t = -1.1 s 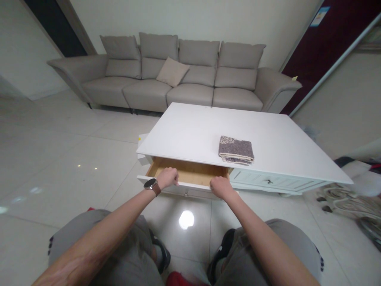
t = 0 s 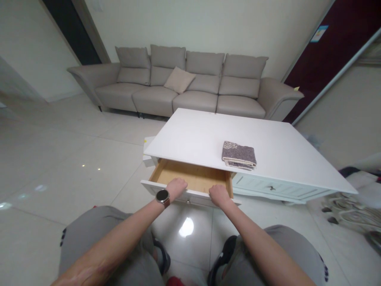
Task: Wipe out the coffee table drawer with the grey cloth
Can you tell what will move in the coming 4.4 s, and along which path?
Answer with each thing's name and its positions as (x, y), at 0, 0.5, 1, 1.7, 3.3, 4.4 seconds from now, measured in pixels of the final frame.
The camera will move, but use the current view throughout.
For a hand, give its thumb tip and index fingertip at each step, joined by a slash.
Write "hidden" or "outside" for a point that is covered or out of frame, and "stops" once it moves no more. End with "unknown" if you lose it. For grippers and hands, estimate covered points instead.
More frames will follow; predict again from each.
white-fronted wooden drawer: (192, 182) (192, 184) (190, 187) (190, 192) (171, 195) (182, 189)
grey patterned cloth: (239, 155) (239, 155) (239, 155) (239, 155) (185, 182) (209, 186)
left hand: (182, 188)/(183, 190) (182, 193)/(184, 195) (187, 207)/(184, 205) (169, 216)/(172, 211) (178, 171)/(182, 165) (182, 217)/(185, 219)

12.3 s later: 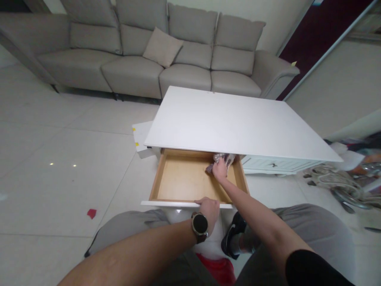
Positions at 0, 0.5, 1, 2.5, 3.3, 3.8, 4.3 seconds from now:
grey patterned cloth: (220, 163) (178, 155) (231, 159) hidden (246, 173) (240, 164) (242, 181)
right hand: (218, 163)/(218, 160) (170, 156)/(165, 154) (233, 161)/(230, 158) unknown

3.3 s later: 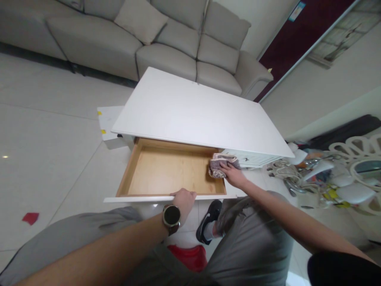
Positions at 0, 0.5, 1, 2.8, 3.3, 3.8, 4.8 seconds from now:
grey patterned cloth: (223, 166) (218, 157) (218, 173) (217, 174) (219, 165) (222, 169) (187, 163)
left hand: (186, 198)/(189, 195) (188, 198)/(190, 196) (187, 197)/(191, 196) (190, 198)/(191, 195) (190, 200)/(190, 198) (189, 198)/(190, 197) (190, 201)/(197, 192)
right hand: (227, 175)/(219, 168) (211, 164)/(211, 164) (209, 184)/(210, 186) (217, 182)/(210, 180) (224, 174)/(216, 164) (224, 172)/(216, 164) (183, 173)/(180, 160)

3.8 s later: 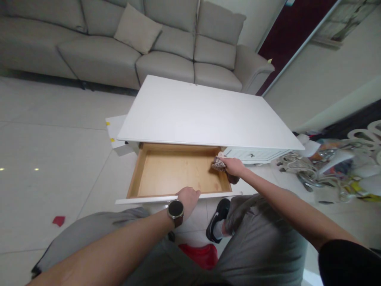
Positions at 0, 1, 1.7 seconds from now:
grey patterned cloth: (224, 167) (189, 164) (156, 166)
left hand: (192, 198)/(193, 197) (193, 200)/(200, 191) (203, 209)/(206, 200)
right hand: (225, 169)/(218, 163) (186, 174)/(182, 161) (151, 177)/(142, 175)

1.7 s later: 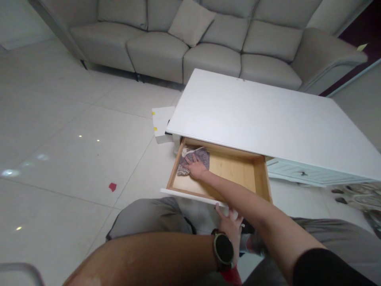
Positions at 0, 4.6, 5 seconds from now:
grey patterned cloth: (193, 161) (183, 155) (176, 187)
right hand: (189, 172)/(180, 167) (179, 153)/(177, 153) (170, 186)/(166, 188)

